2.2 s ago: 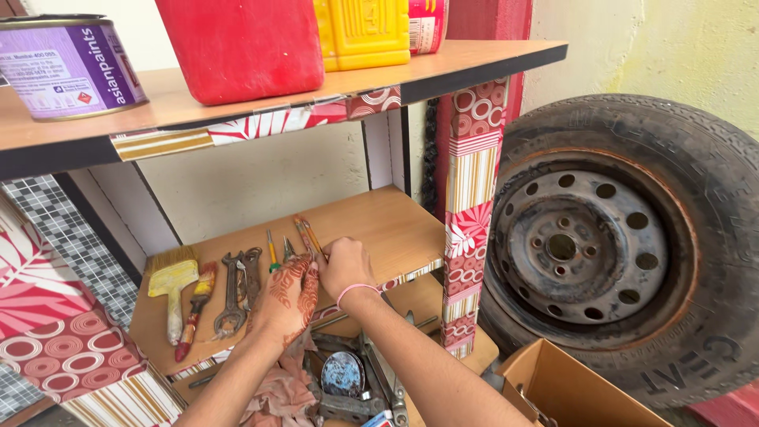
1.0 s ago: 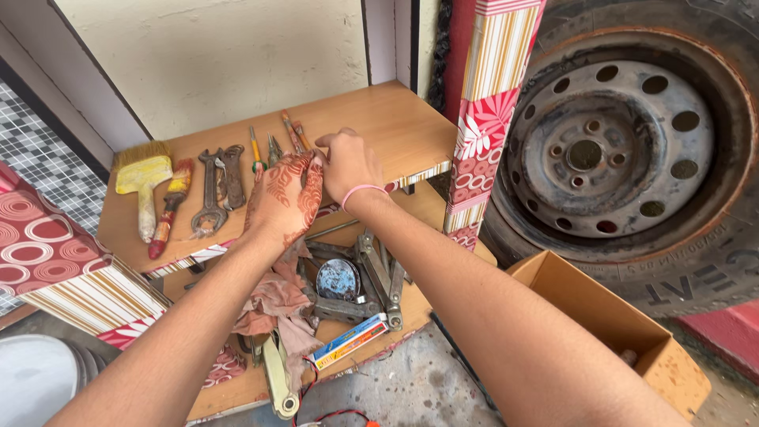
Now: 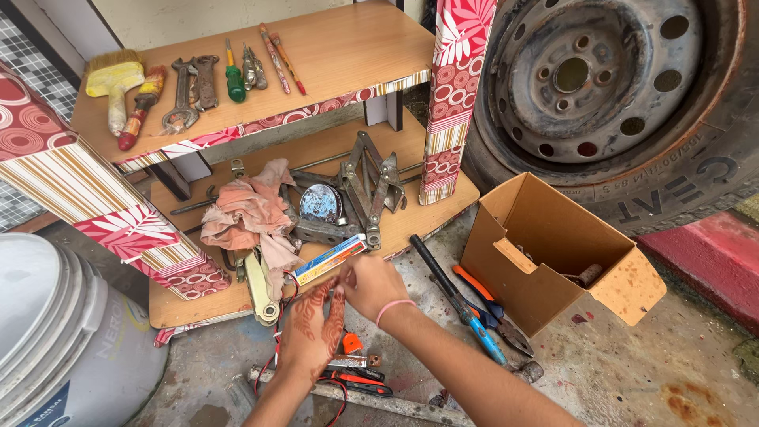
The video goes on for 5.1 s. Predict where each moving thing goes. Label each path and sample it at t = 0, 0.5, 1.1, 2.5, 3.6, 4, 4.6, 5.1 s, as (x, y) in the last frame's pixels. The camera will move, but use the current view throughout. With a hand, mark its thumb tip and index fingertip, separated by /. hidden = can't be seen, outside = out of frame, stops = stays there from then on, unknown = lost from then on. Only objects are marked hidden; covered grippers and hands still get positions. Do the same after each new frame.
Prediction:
small metallic tester screwdriver: (353, 372) (352, 368) (352, 364) (211, 95) (243, 54) (239, 54) (240, 53) (267, 62)
left hand: (338, 291)/(339, 277) (364, 365)/(365, 364) (359, 368)/(359, 357) (226, 118)/(228, 107) (247, 101)/(248, 92) (240, 108)/(231, 79) (236, 100)/(236, 81) (244, 68)/(242, 58)
right hand: (342, 283)/(344, 278) (371, 354)/(371, 354) (370, 361)/(371, 344) (227, 124)/(246, 124) (244, 85)/(256, 77) (239, 84)/(249, 73) (236, 65)/(245, 69) (254, 68)/(266, 69)

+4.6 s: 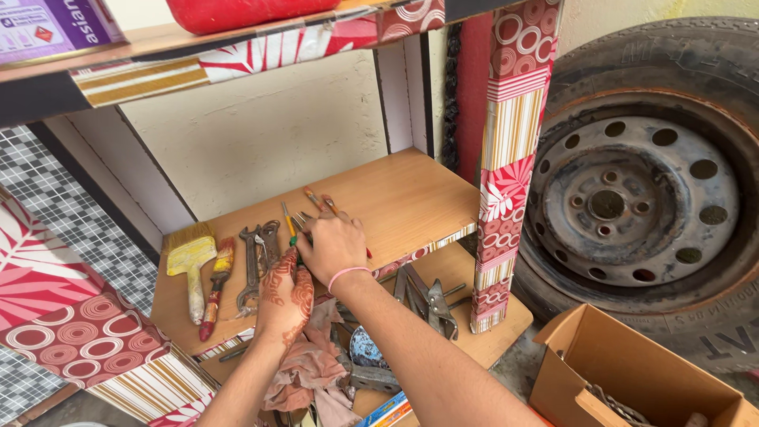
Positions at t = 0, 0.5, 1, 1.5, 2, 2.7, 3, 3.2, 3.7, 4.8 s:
small metallic tester screwdriver: (306, 228) (323, 228) stops
orange-handled screwdriver: hidden hidden outside outside outside outside outside outside (365, 425) (271, 230)
left hand: (301, 268)/(299, 248) (320, 257)/(314, 243) (382, 399)/(373, 385) outside outside outside outside outside (355, 392)/(346, 425) (248, 238)/(251, 230)
right hand: (301, 238)/(308, 238) (329, 256)/(336, 251) (380, 394)/(391, 390) outside outside outside outside outside outside/(361, 416) (262, 234)/(269, 225)

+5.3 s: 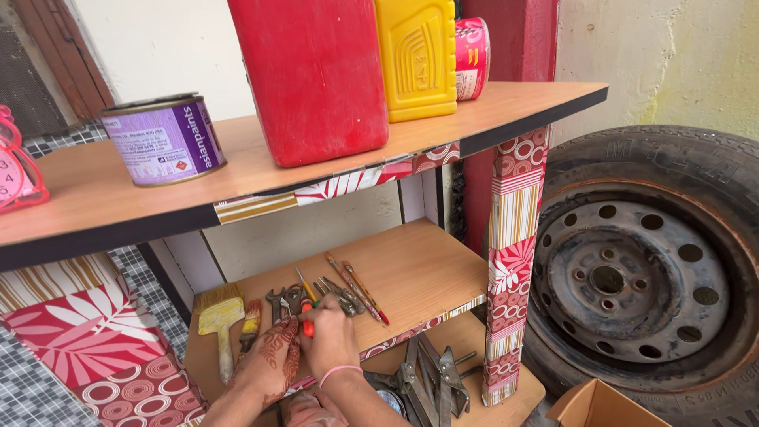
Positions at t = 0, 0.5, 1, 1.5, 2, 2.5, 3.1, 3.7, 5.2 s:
left hand: (293, 345)/(296, 318) (300, 355)/(301, 336) (294, 340)/(295, 317) (288, 340)/(286, 325) (301, 347)/(297, 327) outside outside outside outside
right hand: (305, 333)/(301, 319) (309, 333)/(304, 324) (303, 334)/(308, 325) (310, 343)/(310, 337) (313, 353)/(306, 335) outside outside outside (442, 401)/outside

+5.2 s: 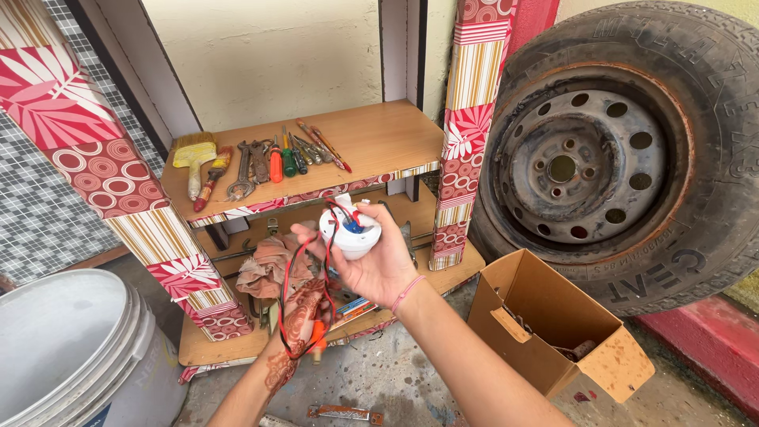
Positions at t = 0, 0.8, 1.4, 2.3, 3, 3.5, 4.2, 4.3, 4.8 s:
white bulb holder with red-black wire and orange plug: (351, 230) (354, 221) (345, 284) (376, 134) (385, 128) (373, 140) (382, 129) stops
left hand: (312, 275)/(330, 275) (276, 315)/(285, 326) (343, 258)/(322, 243) (356, 132)/(350, 159) (378, 139)/(362, 129) (363, 159)/(369, 122) (369, 141)/(364, 110) (369, 148)/(364, 119) (356, 253)/(352, 222)
right hand: (364, 203)/(325, 215) (362, 194)/(329, 203) (334, 265)/(325, 251) (368, 157)/(392, 102) (382, 139)/(386, 112) (380, 161)/(384, 110) (372, 155)/(371, 120) (368, 161)/(369, 129) (366, 249)/(363, 227)

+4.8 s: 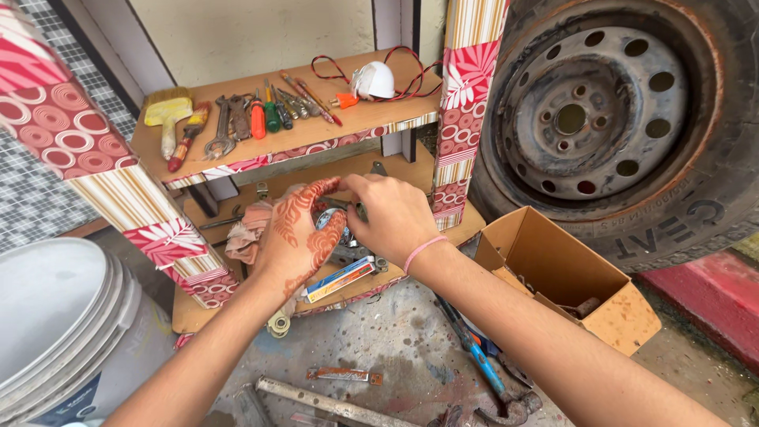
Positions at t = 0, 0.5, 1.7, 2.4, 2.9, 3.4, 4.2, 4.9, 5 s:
rusty metal handle: (345, 375) (345, 375) (344, 384) (343, 355) (405, 288) (537, 266) (540, 281) (545, 295) (545, 297)
left hand: (341, 217)/(336, 182) (332, 314)/(328, 301) (324, 375)/(345, 358) (344, 365)/(335, 346) (399, 300)/(388, 275) (525, 271)/(525, 250) (516, 265)/(525, 245) (475, 299)/(475, 275) (474, 316)/(471, 303)
right hand: (352, 212)/(348, 188) (341, 313)/(336, 305) (369, 391)/(354, 385) (362, 364)/(357, 351) (417, 307)/(416, 283) (551, 290)/(554, 269) (556, 273)/(546, 261) (492, 299)/(495, 293) (488, 306)/(491, 297)

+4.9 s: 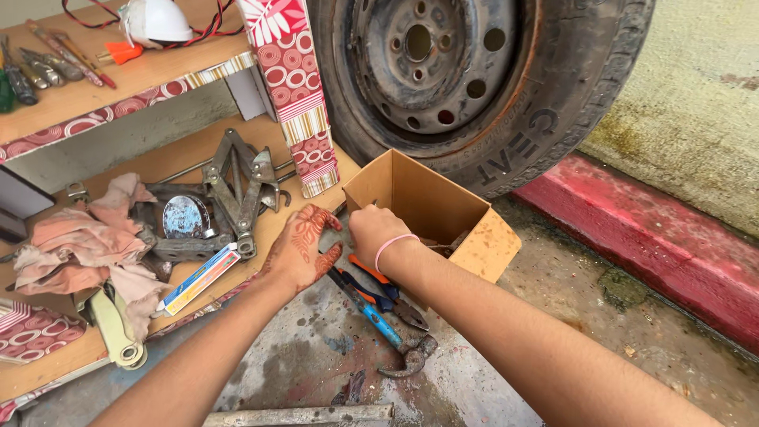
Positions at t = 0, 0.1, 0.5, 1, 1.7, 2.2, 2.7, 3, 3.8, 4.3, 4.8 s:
orange and navy pliers: (389, 293) (389, 293) (389, 293) (367, 270) (336, 263) (199, 178) (80, 58) (15, 28) (111, 68) (93, 54) (105, 55)
left hand: (339, 251)/(335, 226) (344, 268)/(342, 256) (353, 302)/(346, 277) (349, 299)/(350, 280) (322, 269)/(318, 247) (185, 197)/(185, 182) (51, 111)/(98, 134) (2, 84)/(56, 124) (117, 94)/(139, 123) (106, 62)/(125, 89) (135, 72)/(136, 88)
right hand: (355, 246)/(359, 240) (355, 255)/(358, 244) (365, 297)/(364, 283) (372, 294)/(368, 291) (339, 274)/(341, 259) (209, 204)/(192, 118) (128, 128)/(187, 83) (105, 112)/(125, 107) (157, 78)/(166, 93) (127, 58)/(149, 78) (124, 51)/(144, 63)

